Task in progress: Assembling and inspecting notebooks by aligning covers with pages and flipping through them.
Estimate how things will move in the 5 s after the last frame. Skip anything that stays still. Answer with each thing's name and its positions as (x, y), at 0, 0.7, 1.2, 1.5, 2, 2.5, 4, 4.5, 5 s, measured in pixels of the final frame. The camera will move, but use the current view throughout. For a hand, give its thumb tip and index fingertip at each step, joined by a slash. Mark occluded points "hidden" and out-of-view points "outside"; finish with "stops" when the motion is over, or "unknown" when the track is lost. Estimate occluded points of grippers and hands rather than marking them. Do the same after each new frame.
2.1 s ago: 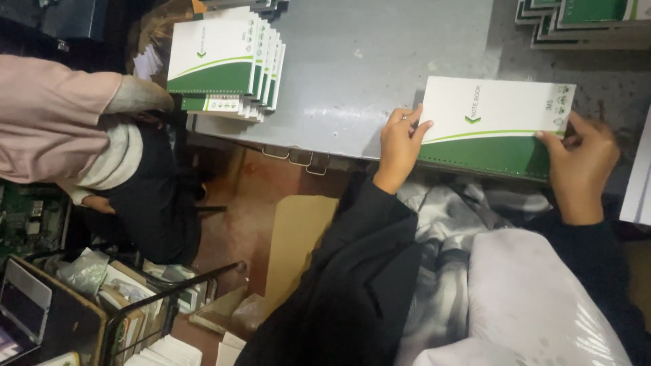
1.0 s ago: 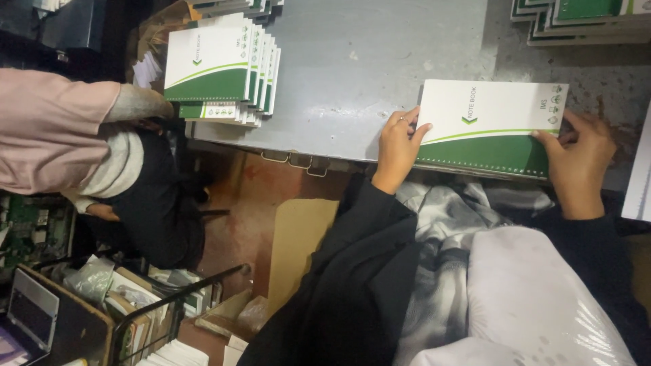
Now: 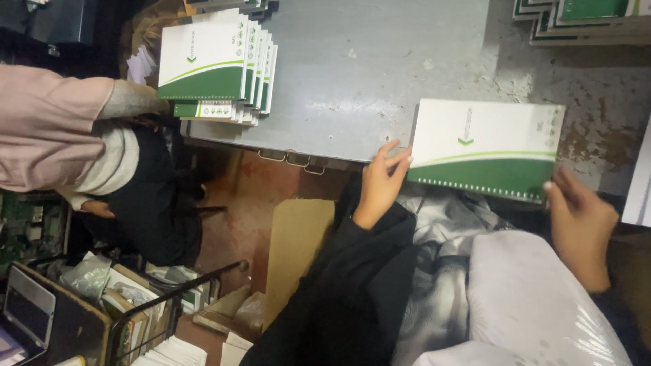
green and white notebook: (485, 149) (493, 169) (498, 143) (500, 142) outside outside outside stops
green and white notebook front cover: (203, 61) (203, 61) (203, 61) (203, 61) (203, 61) (203, 61) (203, 61) (203, 61) (217, 67)
left hand: (408, 159)/(408, 147) (408, 177)/(404, 166) (407, 145)/(409, 141) (411, 149)/(408, 142) (512, 7)/(505, 2) outside (302, 68)/(318, 66) (223, 92)/(246, 89) (251, 101)/(261, 107)
right hand: (549, 188)/(562, 171) (540, 199)/(553, 182) (545, 159)/(553, 164) (550, 164)/(568, 157) outside outside unknown

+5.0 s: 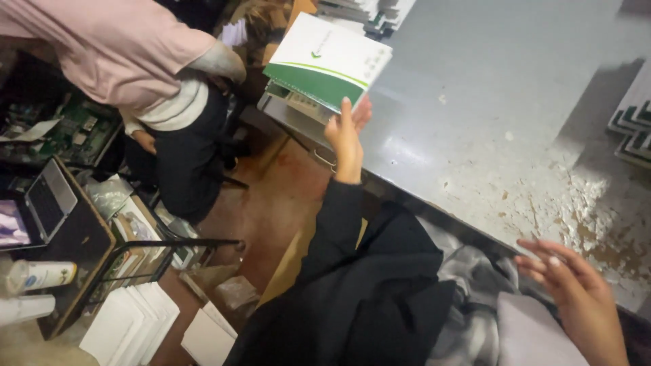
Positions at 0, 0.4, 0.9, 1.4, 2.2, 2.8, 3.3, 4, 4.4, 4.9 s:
green and white notebook front cover: (328, 63) (517, 163) (543, 191) (473, 154) (430, 155) stops
block of punched lined pages: hidden hidden hidden (544, 193) (544, 193) (532, 214) (524, 220) (504, 216) (489, 180) (465, 182)
glossy white back cover: hidden hidden hidden hidden hidden hidden hidden (576, 217) (596, 205) (567, 221)
left hand: (346, 101)/(350, 109) (463, 207)/(461, 211) (492, 231)/(463, 242) (461, 207)/(457, 182) (462, 225)/(468, 234) (458, 227)/(458, 227) (455, 223)/(463, 231) (454, 223)/(454, 214) (429, 188)/(433, 173) (408, 194)/(411, 178)
right hand: (551, 259)/(537, 246) (589, 227)/(577, 204) (563, 237)/(591, 219) (476, 239)/(484, 206) (576, 258)/(588, 239) (555, 288)/(559, 274) (537, 281)/(535, 268) (577, 277)/(587, 270) (627, 255)/outside (642, 207)/outside

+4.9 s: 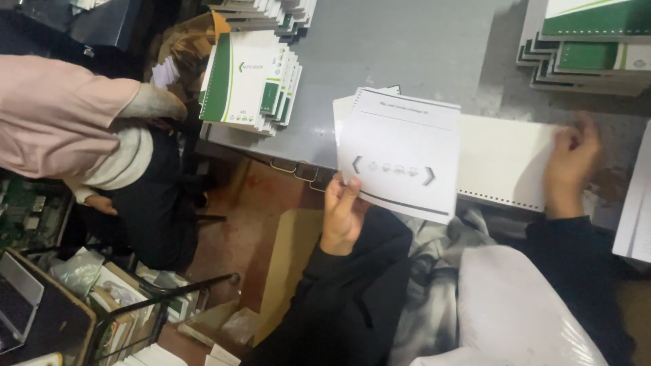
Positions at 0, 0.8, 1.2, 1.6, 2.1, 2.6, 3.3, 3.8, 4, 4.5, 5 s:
block of punched lined pages: (401, 155) (531, 142) (462, 172) (475, 161) (513, 145) (524, 155) (502, 138) (474, 160) (478, 159) (490, 166) (484, 172)
glossy white back cover: (498, 163) (539, 156) stops
left hand: (356, 181)/(357, 165) (447, 187)/(448, 165) (441, 173)/(442, 171) (440, 169)/(443, 153) (481, 160)/(473, 136) (475, 164)/(469, 140) (464, 159)/(456, 146) (450, 171)/(445, 152) (454, 177)/(442, 163) (450, 171)/(452, 155) (451, 167)/(444, 150)
right hand: (566, 130)/(583, 111) (520, 205)/(529, 163) (448, 219)/(457, 187) (512, 183)/(511, 165) (529, 169)/(534, 161) (527, 171)/(532, 153) (521, 170)/(548, 161) (499, 176)/(513, 170) (490, 184)/(510, 172) (520, 187)/(522, 172) (509, 186)/(521, 184)

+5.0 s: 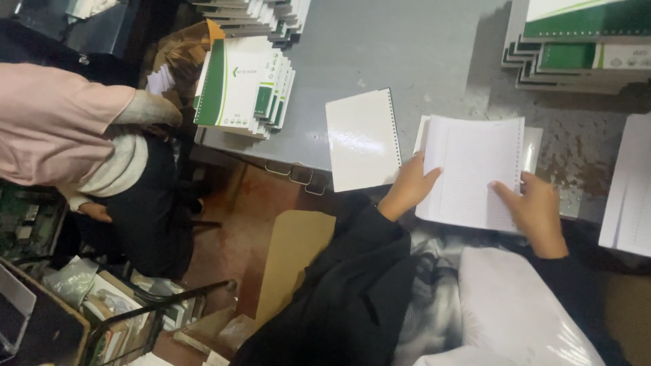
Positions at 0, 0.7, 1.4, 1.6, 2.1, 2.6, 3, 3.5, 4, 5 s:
block of punched lined pages: (472, 173) (466, 166) (469, 158) stops
left hand: (440, 168)/(434, 153) (474, 157)/(476, 158) (480, 160)/(484, 159) (472, 158)/(482, 155) (479, 162)/(483, 159) (472, 160)/(473, 138) (480, 163)/(483, 157) stops
right hand: (496, 186)/(508, 184) (503, 168)/(496, 144) (481, 168)/(502, 138) stops

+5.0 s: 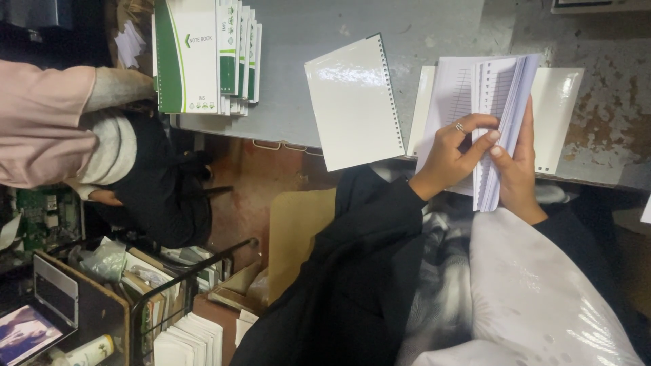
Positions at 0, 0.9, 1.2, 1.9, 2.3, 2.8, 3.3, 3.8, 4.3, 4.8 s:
block of punched lined pages: (480, 127) (480, 127) (480, 126) (481, 127) (504, 131) (499, 148) (488, 132) (492, 139) (580, 117) (516, 129)
thin bunch of lined sheets: hidden hidden hidden hidden (479, 135) (515, 140) outside stops
left hand: (495, 136)/(498, 124) (479, 132)/(497, 119) (495, 136)/(499, 122) (495, 135)/(500, 122) (478, 128)/(481, 127) (469, 133)/(491, 123) (425, 180)/(420, 182) (447, 175)/(450, 176) (449, 168)/(431, 156) (415, 124)/(440, 115)
right hand: (492, 142)/(525, 97) (493, 143)/(524, 96) (492, 140)/(524, 95) (494, 142)/(524, 96) (526, 135)/(559, 100) (558, 166)/(568, 152) unknown

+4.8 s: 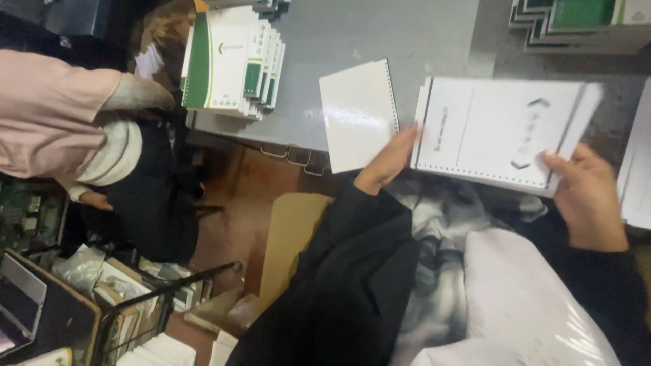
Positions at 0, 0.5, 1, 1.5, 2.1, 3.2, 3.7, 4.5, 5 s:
block of punched lined pages: (500, 134) (507, 125) (495, 134) (495, 136) (494, 131) (482, 132) stops
left hand: (415, 128)/(436, 124) (425, 134)/(417, 118) (420, 140)/(424, 117) (416, 133)/(430, 126) (410, 133)/(414, 124) (418, 131)/(418, 127) (416, 132)/(415, 127) (412, 137)/(413, 130) (412, 141)/(405, 121)
right hand: (544, 158)/(547, 144) (544, 146)/(554, 133) (526, 152)/(534, 134) (533, 150)/(537, 139) (538, 153)/(539, 149) (543, 151)/(551, 137) (546, 150)/(546, 144) (548, 152)/(547, 144) (547, 153)/(553, 143)

